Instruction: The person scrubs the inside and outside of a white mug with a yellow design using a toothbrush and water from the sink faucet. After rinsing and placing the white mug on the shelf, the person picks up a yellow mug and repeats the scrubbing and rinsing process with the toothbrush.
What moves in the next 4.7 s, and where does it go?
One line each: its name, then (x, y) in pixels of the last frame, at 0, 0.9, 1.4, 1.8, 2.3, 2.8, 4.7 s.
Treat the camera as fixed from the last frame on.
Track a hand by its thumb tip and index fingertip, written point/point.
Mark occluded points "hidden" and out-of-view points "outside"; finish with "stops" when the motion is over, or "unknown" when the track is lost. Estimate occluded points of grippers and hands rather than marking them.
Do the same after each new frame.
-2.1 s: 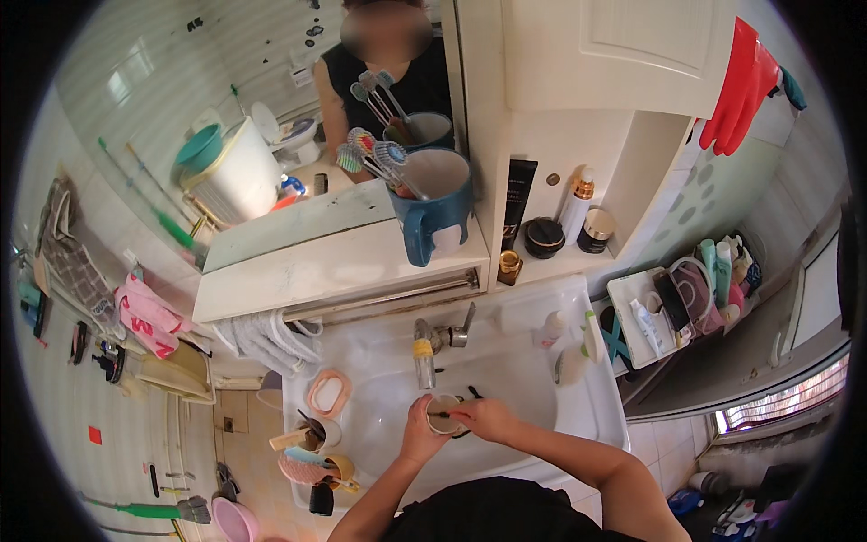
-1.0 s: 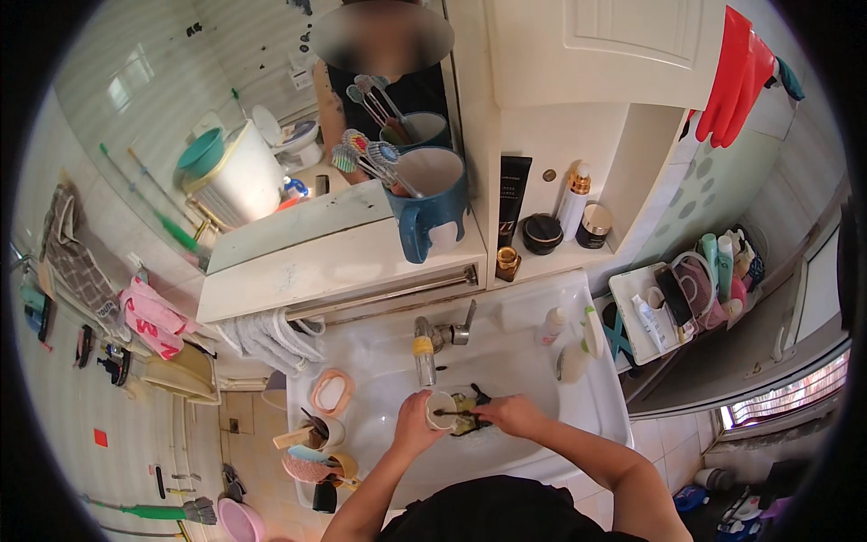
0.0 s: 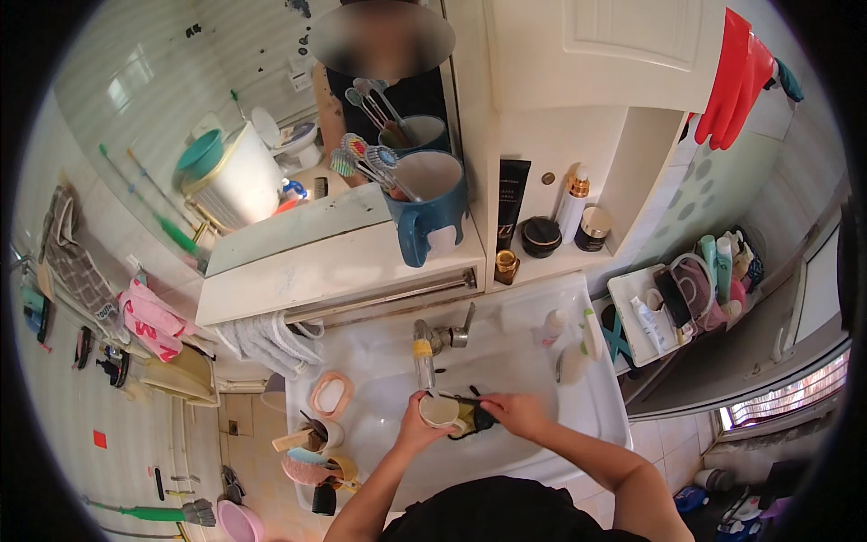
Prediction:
black toothbrush: (470, 398) (453, 416) (451, 410) (450, 405) (447, 416) (459, 405) (455, 413)
left hand: (454, 429)/(428, 395) (446, 419)/(440, 396) (425, 392)/(433, 400) (406, 396)/(427, 397) (410, 397)/(428, 396) (410, 398)/(420, 396) (423, 398)/(448, 399)
right hand: (485, 408)/(484, 403) (459, 417)/(459, 406) (452, 403)/(451, 399) (459, 410)/(460, 404) (453, 417)/(462, 412) (471, 410)/(477, 406) (456, 326)/(476, 338)

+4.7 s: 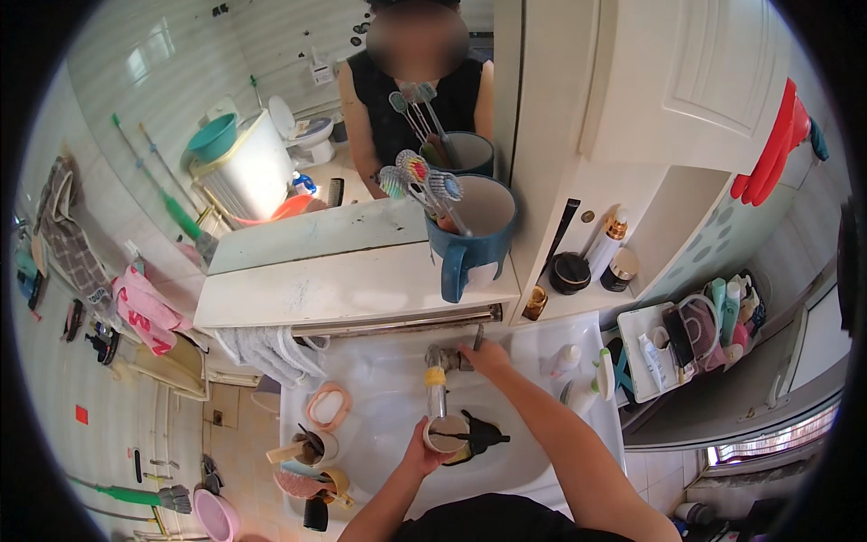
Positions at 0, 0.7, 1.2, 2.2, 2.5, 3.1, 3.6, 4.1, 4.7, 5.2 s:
white mug with yellow design: (446, 434) (441, 424) (442, 427) (447, 407) (456, 407) (450, 418) (439, 425) (441, 429) (444, 428) (453, 434)
black toothbrush: (454, 435) (452, 440) (457, 429) (501, 425) (503, 412) (468, 402) hidden hidden hidden hidden
left hand: (422, 418)/(447, 420) (415, 408)/(438, 412) (418, 410)/(436, 413) (444, 405)/(422, 395) (426, 393)/(448, 396) (428, 426)/(416, 405) (430, 436)/(418, 435) (414, 421)/(409, 442) (429, 418)/(427, 439) (450, 442)/(438, 445)
right hand: (462, 348)/(481, 362) (468, 444)/(462, 437) (467, 436)/(461, 430) (514, 438)/(505, 427) (499, 433)/(496, 423) (469, 410)/(466, 408) (455, 410)/(451, 400) (440, 418)/(446, 405) (437, 434)/(453, 409) (476, 438)/(480, 420)

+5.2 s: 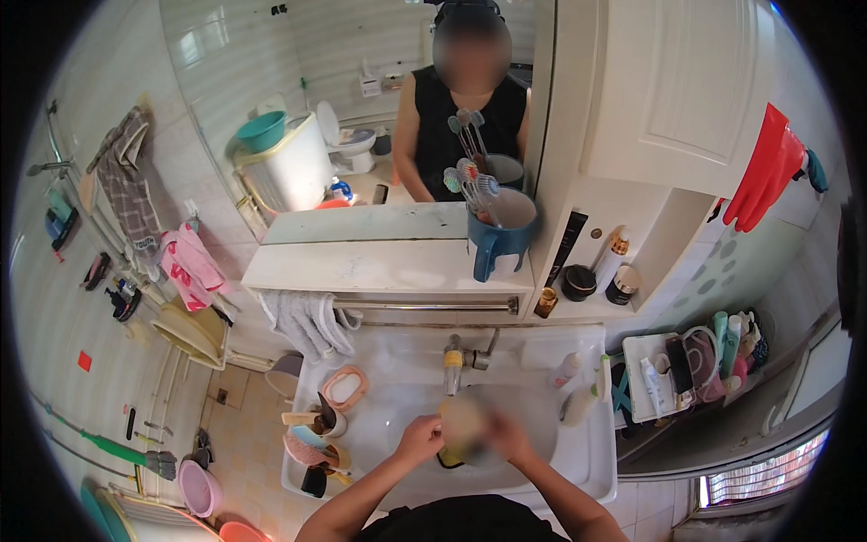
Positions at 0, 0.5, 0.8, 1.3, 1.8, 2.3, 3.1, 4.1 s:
white mug with yellow design: (459, 423) (450, 400) (458, 415) (474, 388) (408, 401) (388, 354) (429, 237) (440, 233)
left hand: (456, 429)/(444, 432) (437, 424)/(433, 421) (433, 435)/(434, 431) (460, 407)/(458, 397) (398, 437)/(399, 434) (380, 388)/(369, 393) (411, 248)/(424, 257) (302, 371)/(299, 368)
right hand: (479, 433)/(486, 418) (498, 431)/(496, 422) (499, 431)/(497, 423) (506, 434)/(503, 425) (502, 435)/(499, 426) (504, 434)/(501, 425) (505, 436)/(502, 427) (512, 438)/(505, 429)

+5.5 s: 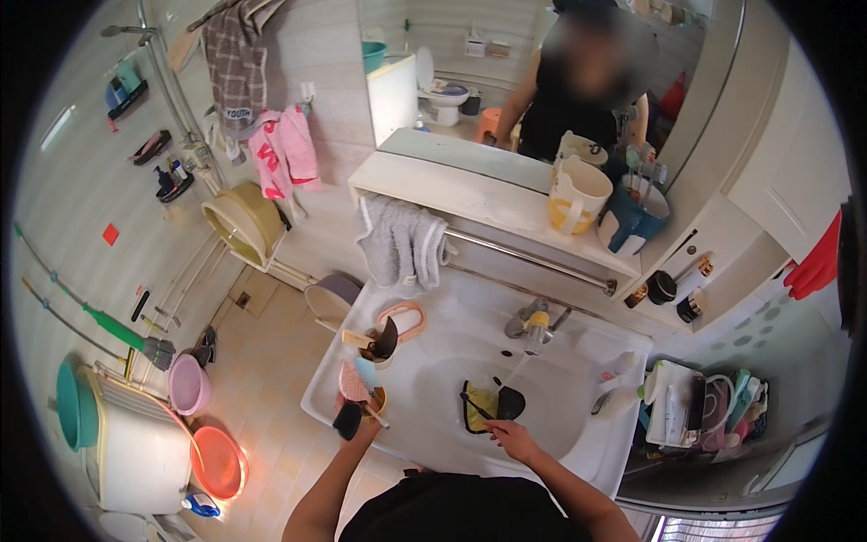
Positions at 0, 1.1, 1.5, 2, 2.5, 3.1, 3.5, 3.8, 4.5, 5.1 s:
black toothbrush: (480, 411) (512, 421) (511, 417) (524, 415) (530, 410) (537, 405) (538, 395) (534, 399) (523, 405) (520, 391)
yellow mug: (374, 400) (479, 428) (471, 411) (489, 387) (504, 413) (514, 390) (518, 407) (516, 412) (502, 388) (506, 394)
bunch of combs and hairbrushes: (356, 386) (489, 382) (501, 380) (479, 378) stops
left hand: (381, 413)/(360, 392) (453, 416)/(457, 424) (435, 400)/(452, 405) (456, 387)/(473, 386) (488, 420)/(487, 388) (508, 407)/(500, 368) (511, 422)/(509, 385) (514, 429)/(510, 390) (500, 398)/(482, 373) (500, 395)/(484, 381)
right hand: (495, 429)/(485, 422) (516, 436)/(509, 427) (519, 427)/(513, 420) (529, 422)/(522, 415) (530, 420)/(524, 412) (535, 416)/(534, 410) (509, 434)/(530, 411) (508, 441)/(529, 415) (537, 424)/(535, 415) (528, 419)/(526, 399)

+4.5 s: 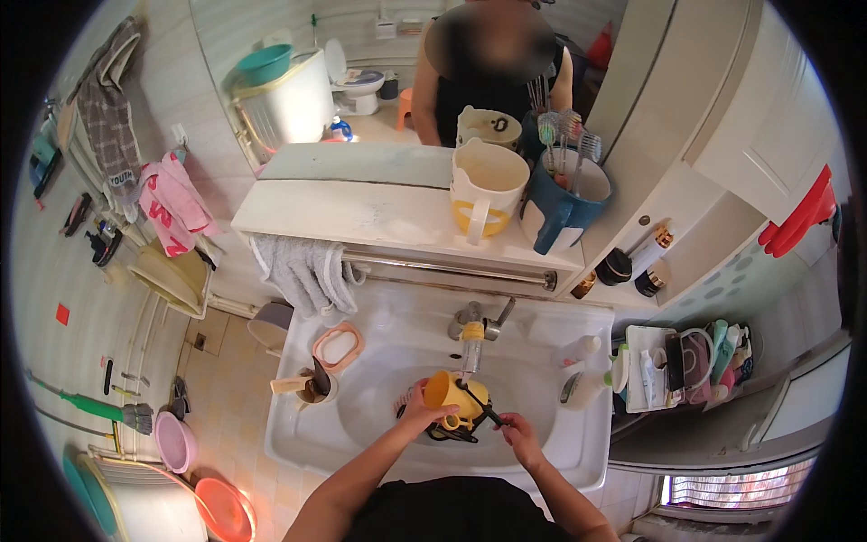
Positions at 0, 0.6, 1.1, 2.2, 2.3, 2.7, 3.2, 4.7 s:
black toothbrush: (484, 406) (475, 398) (480, 394) (484, 383) (483, 392) (465, 397) (485, 370) (466, 395)
yellow mug: (454, 400) (458, 405) (454, 397) (446, 387) (446, 389) (448, 381) (456, 394) (436, 393)
left hand: (456, 407)/(434, 382) (455, 405)/(438, 389) (454, 401)/(430, 382) (440, 390)/(421, 379) (436, 388)/(420, 379) (437, 376)/(426, 379) (440, 377)/(447, 395) (409, 378)/(435, 389)
right hand: (502, 424)/(499, 414) (490, 424)/(484, 405) (489, 415)/(486, 395) (492, 413)/(492, 395) (491, 419)/(490, 400) (490, 420)/(485, 401) (475, 408)/(494, 379) (479, 424)/(480, 402)

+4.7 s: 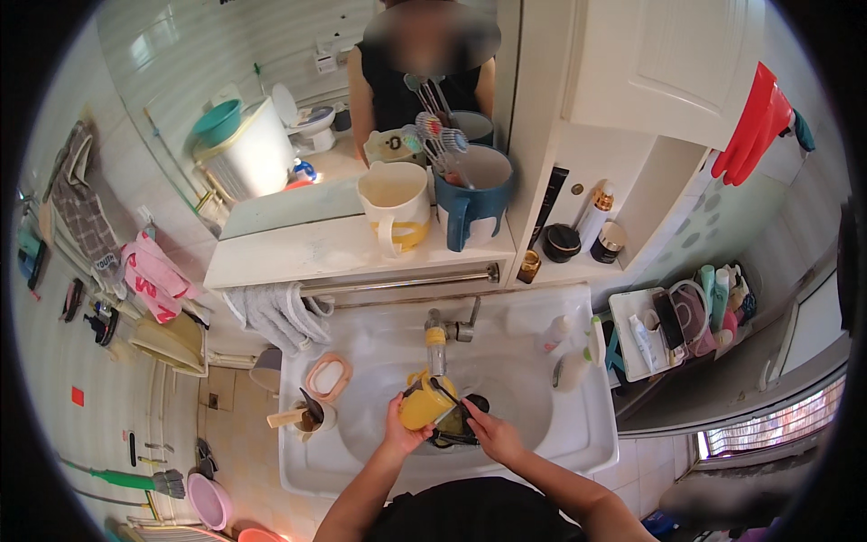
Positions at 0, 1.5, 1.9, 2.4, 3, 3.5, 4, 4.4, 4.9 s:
black toothbrush: (452, 398) (516, 394) (511, 397) (457, 383) (466, 388) (450, 398) (455, 394) (445, 401) (461, 395)
yellow mug: (427, 402) (489, 410) (484, 414) (457, 408) (438, 400) (447, 402) (447, 402) (441, 400) (431, 399)
left hand: (397, 393)/(424, 399) (432, 377)/(451, 379) (431, 375)/(450, 377) (455, 420)/(447, 388) (422, 401)/(424, 407) (428, 403)/(431, 398) (430, 408)/(428, 405) (428, 409)/(424, 404) (420, 410)/(415, 408)
right hand: (471, 424)/(467, 402) (510, 405)/(507, 411) (501, 410)/(501, 411) (450, 428)/(470, 385) (480, 404)/(476, 383) (477, 413)/(462, 398) (474, 413)/(458, 399) (473, 413)/(458, 400) (478, 416)/(466, 400)

